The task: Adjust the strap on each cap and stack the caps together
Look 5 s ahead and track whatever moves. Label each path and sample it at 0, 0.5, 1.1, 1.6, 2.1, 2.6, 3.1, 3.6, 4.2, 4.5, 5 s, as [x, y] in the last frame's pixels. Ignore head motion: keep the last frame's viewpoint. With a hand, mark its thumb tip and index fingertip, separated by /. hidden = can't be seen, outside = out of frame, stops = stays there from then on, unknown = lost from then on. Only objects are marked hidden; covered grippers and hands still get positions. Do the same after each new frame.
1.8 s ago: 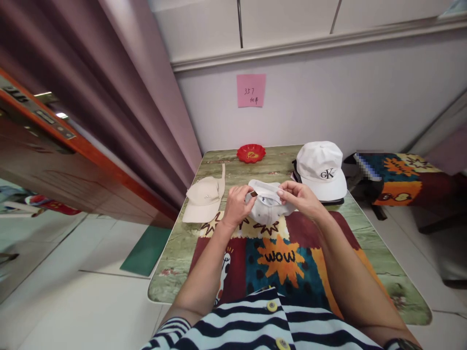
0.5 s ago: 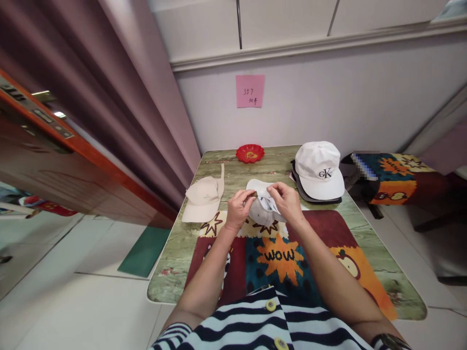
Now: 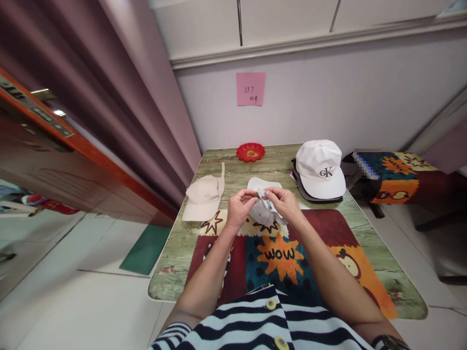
left hand: [258, 199]/[255, 195] [254, 196]/[250, 193] [255, 195]/[253, 193] [259, 195]/[256, 194] [260, 196]/[257, 195] [262, 199]/[259, 198] [261, 199]/[258, 197] [259, 195]/[254, 195] [260, 200]/[260, 191] [261, 197]/[262, 186] [262, 201]/[262, 201]
right hand: [265, 193]/[263, 199] [264, 194]/[260, 195] [263, 195]/[261, 199] [263, 197]/[262, 201] [264, 198]/[265, 200] [265, 200]/[265, 202] [267, 202]/[268, 204] [277, 193]/[273, 202] [269, 203]/[267, 206] [266, 202]/[265, 204] [269, 199]/[271, 205]

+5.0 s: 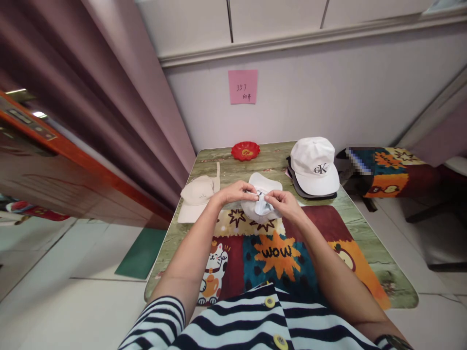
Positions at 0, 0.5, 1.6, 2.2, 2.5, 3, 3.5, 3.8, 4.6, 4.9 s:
white cap with small dark polo logo: [260, 197] [260, 198] [256, 200] [260, 222] [263, 226] [254, 219] [259, 190] [301, 130] [317, 145] [317, 162]
left hand: [257, 200]/[258, 201] [257, 203]/[256, 202] [236, 204]/[243, 199] [234, 189]/[246, 184] [222, 197]/[247, 195] [227, 189]/[249, 185] [225, 196]/[247, 195] [255, 217]/[256, 216] stops
right hand: [264, 198]/[266, 204] [264, 198]/[267, 204] [270, 207]/[266, 206] [293, 195]/[276, 194] [291, 190]/[282, 187] [282, 191]/[263, 198] [282, 206]/[280, 196] [324, 152]/[322, 143] [341, 162]/[343, 160] [332, 184]/[334, 183]

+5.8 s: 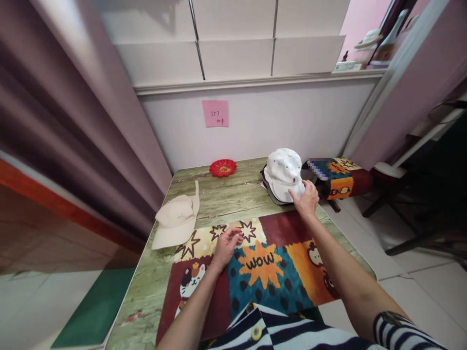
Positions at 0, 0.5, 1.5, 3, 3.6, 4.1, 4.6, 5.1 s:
beige baseball cap: [176, 220] [176, 220] [189, 219] [249, 210] [249, 231] [248, 228] [242, 218] [238, 203]
left hand: [240, 234]/[241, 232] [243, 237]/[242, 235] [196, 234]/[192, 233] [229, 214]/[229, 211] [235, 233]/[238, 221] [246, 233]/[249, 222] [229, 216]/[228, 212] [224, 199]/[223, 194]
right hand: [291, 191]/[303, 183] [270, 203]/[276, 195] [256, 217]/[256, 214] [268, 210]/[270, 208] [262, 230]/[260, 230] [256, 251]/[252, 243] [255, 210]/[254, 208] [249, 189]/[248, 191]

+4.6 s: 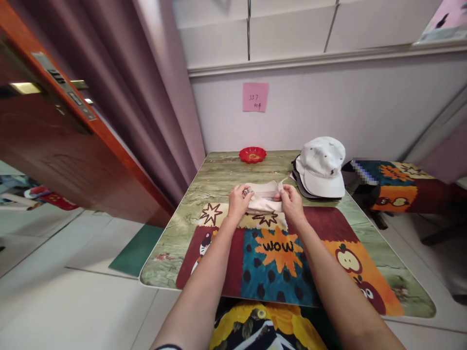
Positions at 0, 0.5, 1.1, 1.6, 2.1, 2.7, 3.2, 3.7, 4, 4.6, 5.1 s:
beige baseball cap: [264, 197] [262, 181] [262, 177] [263, 178] [263, 178] [263, 179] stops
left hand: [251, 193]/[251, 188] [249, 175]/[249, 171] [255, 173]/[256, 169] [260, 175]/[258, 171] [259, 177]/[260, 172] [259, 178]/[262, 174] [255, 178]/[259, 174] [255, 178]/[260, 173] [252, 176]/[255, 172] [252, 175]/[256, 172] [252, 174]/[254, 170]
right hand: [279, 191]/[279, 190] [277, 167]/[276, 171] [272, 167]/[271, 173] [268, 169]/[269, 177] [267, 172]/[269, 179] [265, 173]/[266, 179] [269, 176]/[269, 179] stops

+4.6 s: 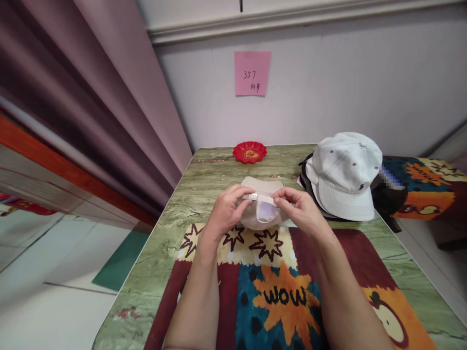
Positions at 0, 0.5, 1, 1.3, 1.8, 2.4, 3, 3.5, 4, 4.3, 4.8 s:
beige baseball cap: [262, 204] [260, 204] [262, 206] [263, 206] [260, 204] [261, 205] [263, 205] [259, 219] [267, 218] [267, 215] [228, 188]
left hand: [250, 199]/[256, 194] [249, 197]/[252, 188] [254, 200]/[250, 208] [259, 204]/[256, 209] [250, 200]/[248, 205] [252, 200]/[249, 206] [250, 220]/[252, 203] [221, 188]/[225, 184] [219, 193]/[248, 191] [233, 186]/[252, 183] [192, 178]/[211, 167]
right hand: [274, 201]/[273, 203] [273, 202]/[273, 205] [269, 201]/[269, 205] [264, 206]/[265, 212] [269, 203]/[268, 206] [272, 202]/[269, 204] [285, 223]/[277, 210] [290, 197]/[284, 193] [294, 180]/[281, 178] [301, 180]/[289, 179] [269, 194]/[265, 198]

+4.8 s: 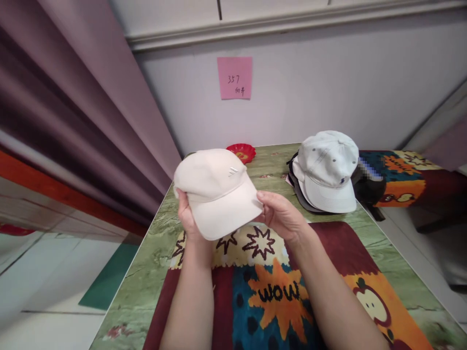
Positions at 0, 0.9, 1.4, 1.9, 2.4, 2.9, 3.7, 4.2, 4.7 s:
beige baseball cap: [216, 192] [271, 145] [330, 159] [328, 159] [327, 160] [331, 163] stops
left hand: [179, 185]/[198, 172] [232, 184]/[235, 175] [242, 187]/[243, 187] [242, 188]/[243, 188] [243, 189]/[243, 189] [242, 191]/[242, 191] [251, 214]/[252, 217] [246, 203]/[234, 167] [245, 195]/[237, 165]
right hand: [255, 195]/[253, 199] [303, 168]/[303, 159] [353, 182]/[358, 181] [334, 179]/[358, 180] [325, 178]/[353, 171] [320, 172]/[328, 162] [260, 217]/[263, 224] [273, 192]/[278, 153] [273, 189]/[272, 153]

